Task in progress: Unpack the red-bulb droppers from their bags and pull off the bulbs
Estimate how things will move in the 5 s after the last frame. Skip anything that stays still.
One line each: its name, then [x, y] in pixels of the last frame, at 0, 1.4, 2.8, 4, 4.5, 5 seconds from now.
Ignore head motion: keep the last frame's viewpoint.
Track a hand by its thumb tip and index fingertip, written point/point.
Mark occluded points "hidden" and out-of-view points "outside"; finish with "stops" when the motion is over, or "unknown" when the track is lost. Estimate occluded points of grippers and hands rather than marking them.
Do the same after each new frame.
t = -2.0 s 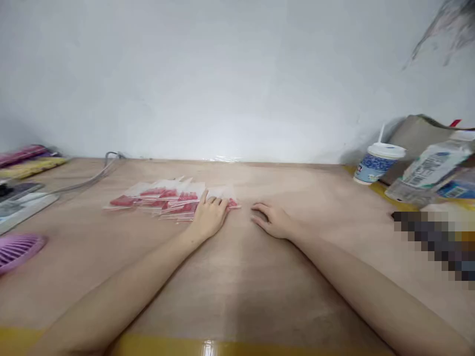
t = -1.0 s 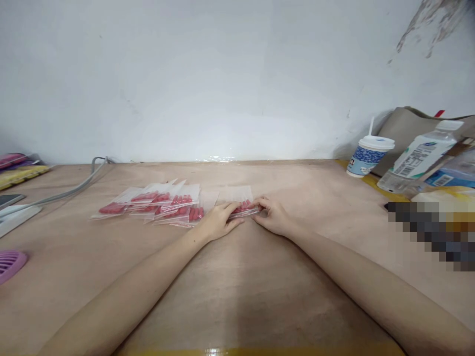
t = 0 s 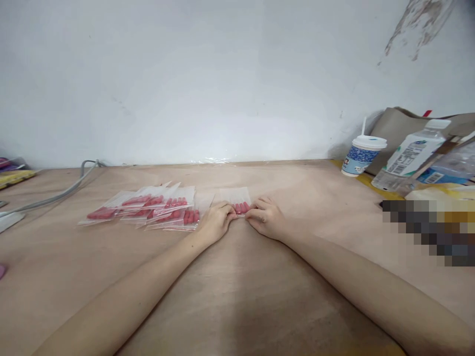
clear zip bag: [232, 202] [230, 202] [235, 213] [236, 211] stops
bunch of red-bulb droppers: hidden hidden [242, 211] [283, 187] [269, 196] [263, 197]
left hand: [236, 213]/[236, 218] [237, 213]/[239, 217] [229, 218]/[232, 207] stops
right hand: [250, 215]/[247, 220] [241, 214]/[243, 217] [245, 219]/[245, 207] [287, 185]/[287, 183] [268, 205]/[259, 201] [267, 202]/[258, 201]

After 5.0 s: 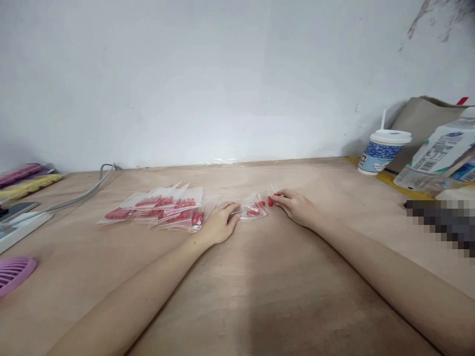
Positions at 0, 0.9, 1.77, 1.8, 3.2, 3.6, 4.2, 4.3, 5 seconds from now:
clear zip bag: [246, 209] [246, 209] [242, 208] [242, 207] [241, 206] [243, 206] [246, 223] [247, 223] [253, 223]
bunch of red-bulb droppers: [254, 210] [255, 207] [272, 186] [275, 185] [286, 193] [279, 195] stops
left hand: [239, 214]/[242, 205] [235, 213]/[239, 207] [237, 214]/[240, 202] [238, 215]/[241, 202] [246, 224]/[246, 208] [248, 224]/[248, 208] [247, 252]/[255, 231] [247, 253]/[256, 232] [250, 254]/[261, 235]
right hand: [278, 202]/[269, 201] [264, 206]/[261, 207] [275, 187]/[272, 184] [278, 185]/[276, 181] [287, 195]/[286, 188] [280, 194]/[278, 193] [275, 237]/[265, 234] [275, 228]/[269, 227] [265, 208]/[267, 213]

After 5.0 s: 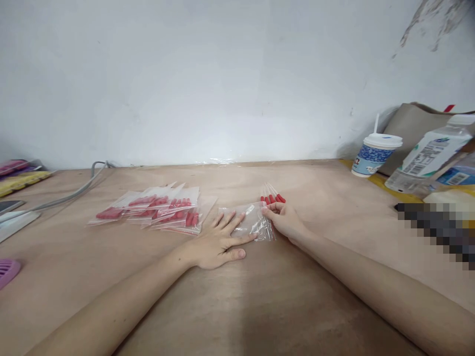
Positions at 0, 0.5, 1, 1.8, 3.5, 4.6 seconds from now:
clear zip bag: [249, 223] [249, 222] [248, 224] [250, 225] hidden [309, 192]
right hand: [261, 209]/[263, 213] [264, 207]/[277, 198] [267, 215]/[264, 206] [272, 207]/[264, 207] unknown

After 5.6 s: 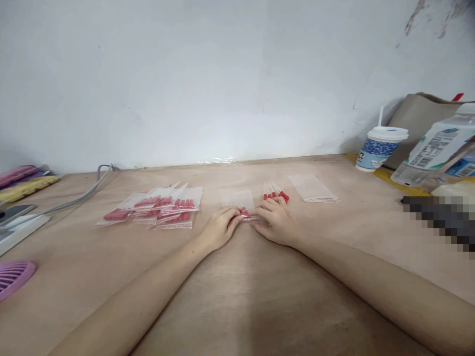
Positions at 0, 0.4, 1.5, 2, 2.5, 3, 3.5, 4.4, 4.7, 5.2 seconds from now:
clear zip bag: [238, 206] [238, 204] [239, 205] [239, 205] [239, 211] [238, 219] stops
left hand: [241, 216]/[242, 222] [244, 221]/[245, 222] [242, 216]/[245, 222] [243, 219]/[245, 224] [233, 208]/[234, 212] [241, 228]/[245, 212] [241, 233]/[244, 213] [239, 230]/[242, 215] [239, 230]/[242, 216] [234, 223]/[240, 216]
right hand: [252, 221]/[249, 216] [256, 215]/[255, 218] [254, 217]/[249, 220] [250, 217]/[249, 220] [247, 227]/[245, 232] [258, 222]/[254, 222] [251, 228]/[250, 221] [249, 224]/[245, 219] [247, 234]/[246, 225] [248, 227]/[247, 216]

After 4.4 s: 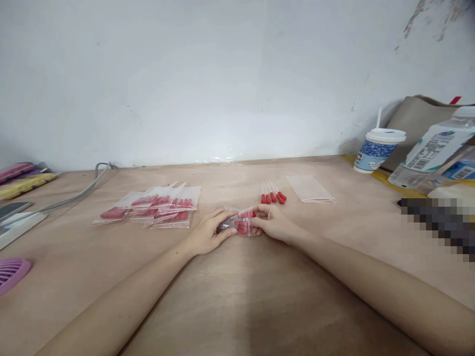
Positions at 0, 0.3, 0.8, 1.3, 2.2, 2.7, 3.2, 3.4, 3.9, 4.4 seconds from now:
bunch of red-bulb droppers: hidden [244, 220] [248, 215] [266, 199] [254, 193] stops
left hand: [236, 230]/[240, 215] [236, 230]/[239, 216] [231, 223]/[238, 216] [228, 221]/[233, 214] [228, 222]/[232, 216] [228, 222]/[232, 217] [229, 222]/[234, 216] [231, 226]/[235, 216] [232, 230]/[234, 213] [232, 232]/[237, 214]
right hand: [246, 224]/[242, 219] [244, 234]/[243, 225] [245, 227]/[245, 216] [269, 196]/[271, 193] [257, 201]/[249, 202] [251, 202]/[244, 200] [256, 211]/[253, 208] [249, 224]/[248, 222] [244, 232]/[247, 231] [247, 233]/[251, 231]

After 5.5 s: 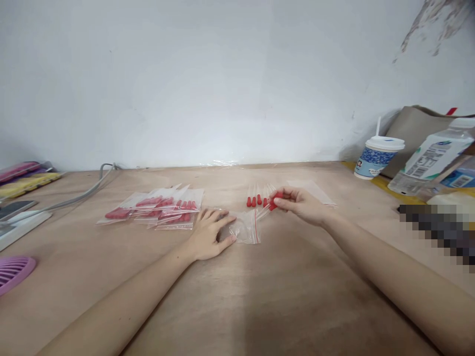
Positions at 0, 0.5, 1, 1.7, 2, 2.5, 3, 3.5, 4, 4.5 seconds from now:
clear zip bag: [241, 227] [241, 228] [242, 227] [242, 225] [243, 227] [247, 239] [283, 191] [310, 190] stops
clear zip bag: [187, 201] [187, 201] [187, 201] [187, 201] [187, 201] [187, 201] [187, 201] [187, 201] [189, 201] [215, 204]
bunch of red-bulb droppers: [269, 206] [273, 188] [269, 194] [275, 196] stops
left hand: [235, 238]/[237, 219] [234, 239]/[243, 221] [235, 238]/[243, 222] [236, 238]/[242, 221] [236, 238]/[243, 221] [243, 248]/[252, 229] [243, 249]/[247, 223] [210, 211]/[213, 204] [187, 204]/[185, 210] [225, 216]/[225, 214]
right hand: [275, 200]/[273, 199] [272, 189]/[266, 187] [274, 196]/[262, 191] [267, 224]/[258, 214] [259, 237]/[252, 236] [262, 223]/[269, 223] [307, 185]/[313, 182] [336, 194]/[340, 192] [311, 190]/[316, 187] [288, 201]/[292, 199]

